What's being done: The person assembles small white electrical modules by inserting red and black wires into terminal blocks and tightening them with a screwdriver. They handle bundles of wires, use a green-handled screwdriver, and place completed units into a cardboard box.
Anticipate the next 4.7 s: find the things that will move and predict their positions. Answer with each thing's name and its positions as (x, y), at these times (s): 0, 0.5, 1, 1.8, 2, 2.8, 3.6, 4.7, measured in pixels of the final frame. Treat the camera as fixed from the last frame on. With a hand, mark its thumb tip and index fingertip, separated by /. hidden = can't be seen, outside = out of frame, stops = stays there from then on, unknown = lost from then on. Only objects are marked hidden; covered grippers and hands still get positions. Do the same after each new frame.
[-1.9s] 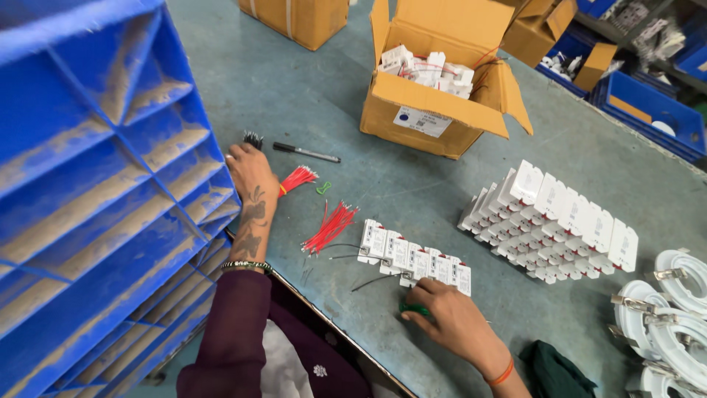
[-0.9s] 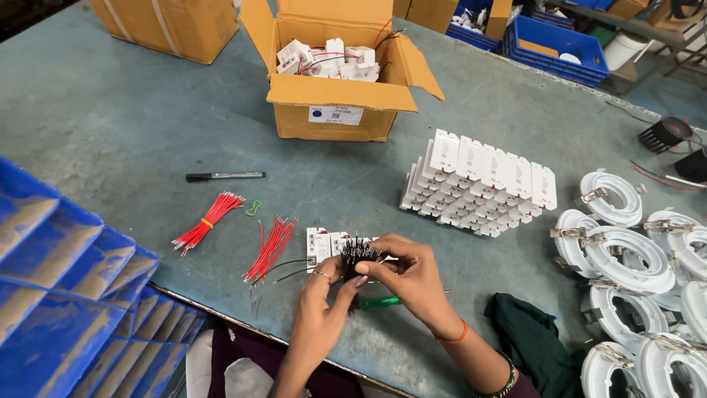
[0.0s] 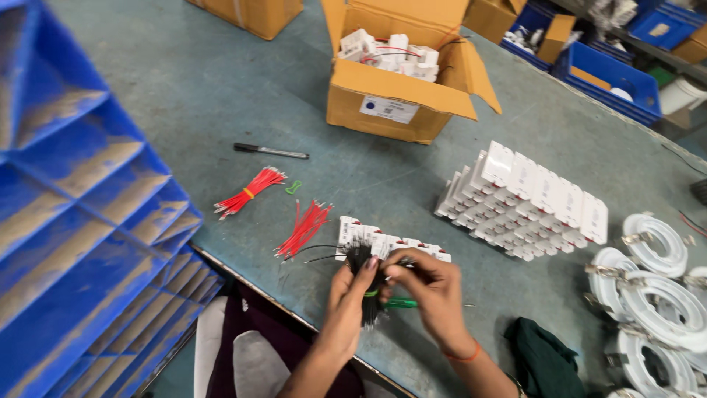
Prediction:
black wire bundle with green band: (368, 290) (353, 298) (257, 136) (223, 162) stops
loose bunch of black wires: hidden (482, 245) (505, 251) (436, 271) (432, 272) (414, 282) (396, 287) (290, 217)
single black wire: hidden hidden hidden hidden hidden (379, 270) (384, 280) (259, 277)
left hand: (369, 262)/(382, 263) (366, 288)/(361, 301) (261, 149)/(245, 130) (412, 273)/(433, 285) (404, 291)/(414, 304) (364, 283)/(378, 276) (367, 290)/(373, 282) (243, 312)/(259, 319)
right hand: (391, 271)/(388, 267) (513, 229)/(511, 221) (547, 233)/(545, 226) (453, 250)/(451, 247) (456, 247)/(453, 244) (425, 261)/(421, 256) (406, 268)/(402, 262) (282, 189)/(289, 191)

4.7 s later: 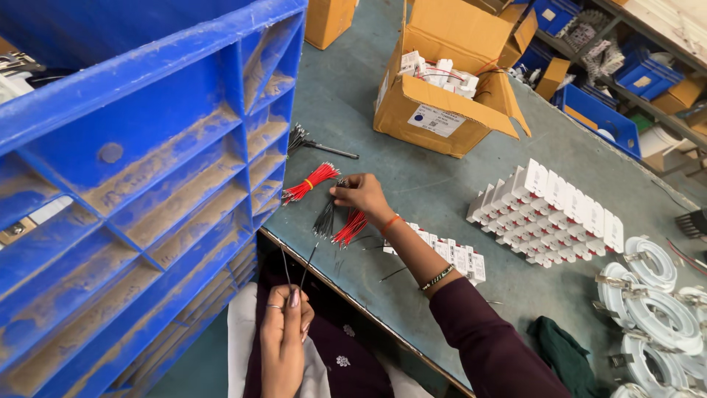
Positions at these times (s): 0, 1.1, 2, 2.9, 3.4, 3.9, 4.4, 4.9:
green-handled screwdriver: (444, 297) (444, 297) (444, 297) (503, 278) (524, 267) (510, 271) (497, 257) (493, 253)
single black wire: (309, 263) (367, 279) (462, 297) (450, 269) (446, 264) stops
left hand: (294, 294)/(306, 302) (347, 295)/(354, 303) (431, 321)/(432, 326) (426, 283)/(429, 278) (425, 279)/(420, 280) (431, 281)/(425, 280) (429, 278)/(428, 276) (429, 277)/(427, 274)
right hand: (326, 185)/(329, 188) (358, 271)/(340, 248) (448, 312)/(440, 275) (501, 288)/(500, 270) (563, 245)/(533, 265) (535, 248)/(515, 275) (535, 226)/(513, 260) (517, 222)/(505, 257)

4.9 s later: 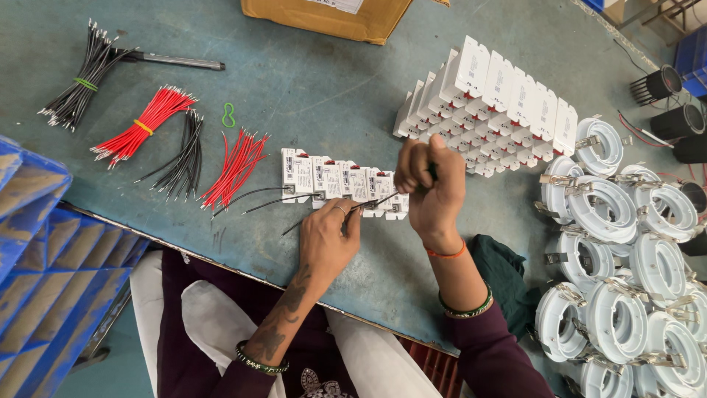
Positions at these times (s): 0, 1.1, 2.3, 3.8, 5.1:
green-handled screwdriver: (420, 180) (422, 181) (415, 178) (438, 183) (441, 181)
single black wire: (358, 207) (361, 207) (347, 218) stops
left hand: (357, 210)/(355, 206) (360, 211)/(357, 206) (339, 217)/(342, 210) (369, 228)/(374, 214) (371, 222)/(373, 210)
right hand: (446, 138)/(435, 183) (458, 136)/(437, 181) (442, 131)/(427, 175) (463, 141)/(448, 186) (465, 139)/(452, 185)

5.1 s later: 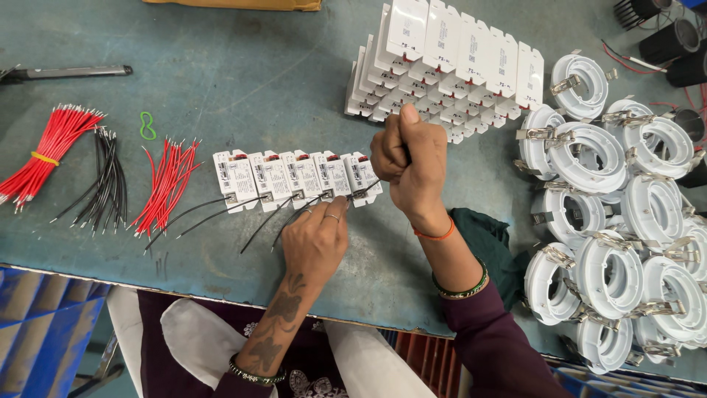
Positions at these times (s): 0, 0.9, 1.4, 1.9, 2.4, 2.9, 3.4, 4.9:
green-handled screwdriver: (398, 160) (394, 158) (412, 151) (424, 153) (431, 151) (433, 148) (434, 147) (402, 172)
single black wire: (349, 197) (353, 194) (328, 242) stops
small bunch of red wires: hidden hidden hidden hidden (168, 142) (170, 131) (151, 118) (256, 156)
left hand: (341, 211)/(341, 198) (348, 211)/(352, 191) (162, 166)/(146, 165) (172, 162)/(169, 164) (165, 148)/(163, 151) (161, 142)/(154, 144) (146, 125)/(144, 128) (250, 155)/(262, 135)
right hand: (416, 110)/(412, 162) (413, 106)/(408, 159) (432, 100)/(424, 151) (450, 102)/(438, 153) (456, 101)/(443, 154) (455, 100)/(439, 152) (455, 102)/(440, 151) (371, 155)/(362, 163)

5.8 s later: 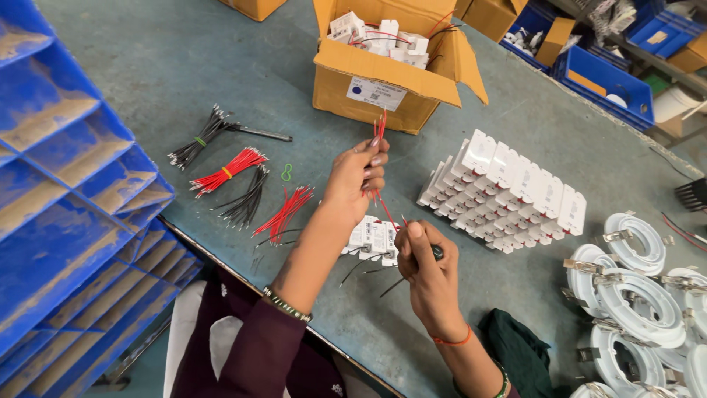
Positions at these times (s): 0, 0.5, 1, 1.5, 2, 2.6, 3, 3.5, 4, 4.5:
green-handled screwdriver: (430, 255) (469, 241) (476, 243) (498, 243) (511, 269) (519, 298) (520, 296) (514, 293) (495, 290) (495, 276)
small bunch of red wires: (377, 149) (452, 109) (490, 92) (512, 77) (336, 108) (418, 200) (432, 203) (423, 196) (415, 192) (399, 182)
single red wire: (389, 214) (444, 196) (468, 195) (491, 188) (514, 211) (523, 239) (524, 236) (515, 233) (474, 227) (447, 225)
left hand: (377, 141)/(383, 147) (449, 110)/(457, 122) (484, 97)/(485, 104) (506, 84)/(502, 90) (336, 84)/(346, 99) (419, 178)/(437, 190) (433, 182)/(451, 186) (427, 176)/(439, 180) (416, 172)/(429, 173) (395, 164)/(410, 159)
right hand: (418, 226)/(408, 255) (469, 207)/(453, 231) (494, 204)/(473, 227) (522, 203)/(498, 223) (599, 228)/(574, 250) (616, 242)/(603, 281) (618, 241)/(603, 277) (605, 233)/(593, 273) (557, 236)/(538, 267) (452, 259)/(454, 253)

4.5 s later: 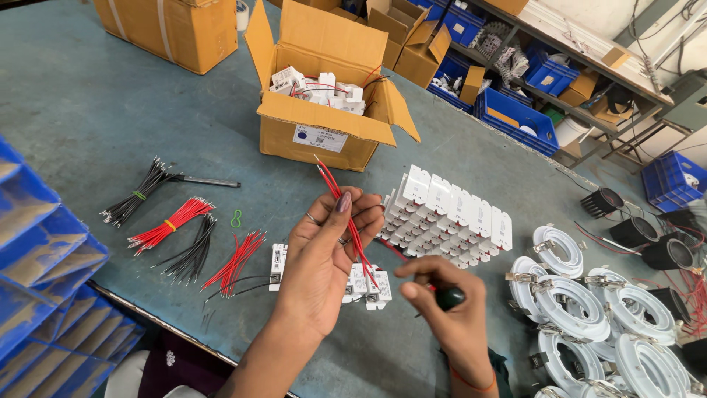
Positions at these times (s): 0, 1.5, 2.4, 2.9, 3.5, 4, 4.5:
green-handled screwdriver: (446, 297) (436, 293) (419, 287) (418, 285) (416, 282) (420, 278) (415, 270)
small bunch of red wires: (348, 219) (322, 273) (340, 291) (347, 293) (341, 298) (339, 306) (318, 299)
single red wire: (398, 254) (398, 250) (366, 266) (369, 279) (364, 280) (366, 284) (357, 281)
left hand: (342, 202)/(356, 197) (341, 278)/(356, 279) (345, 285)/(355, 269) (352, 294)/(364, 279) (358, 289)/(371, 302) (359, 313)/(363, 329) (326, 305)/(341, 321)
right hand: (405, 287)/(407, 280) (401, 269)/(399, 272) (382, 268)/(382, 259) (383, 268)/(378, 271) (383, 272)/(370, 269) (382, 266)/(378, 265) (393, 251)/(371, 248)

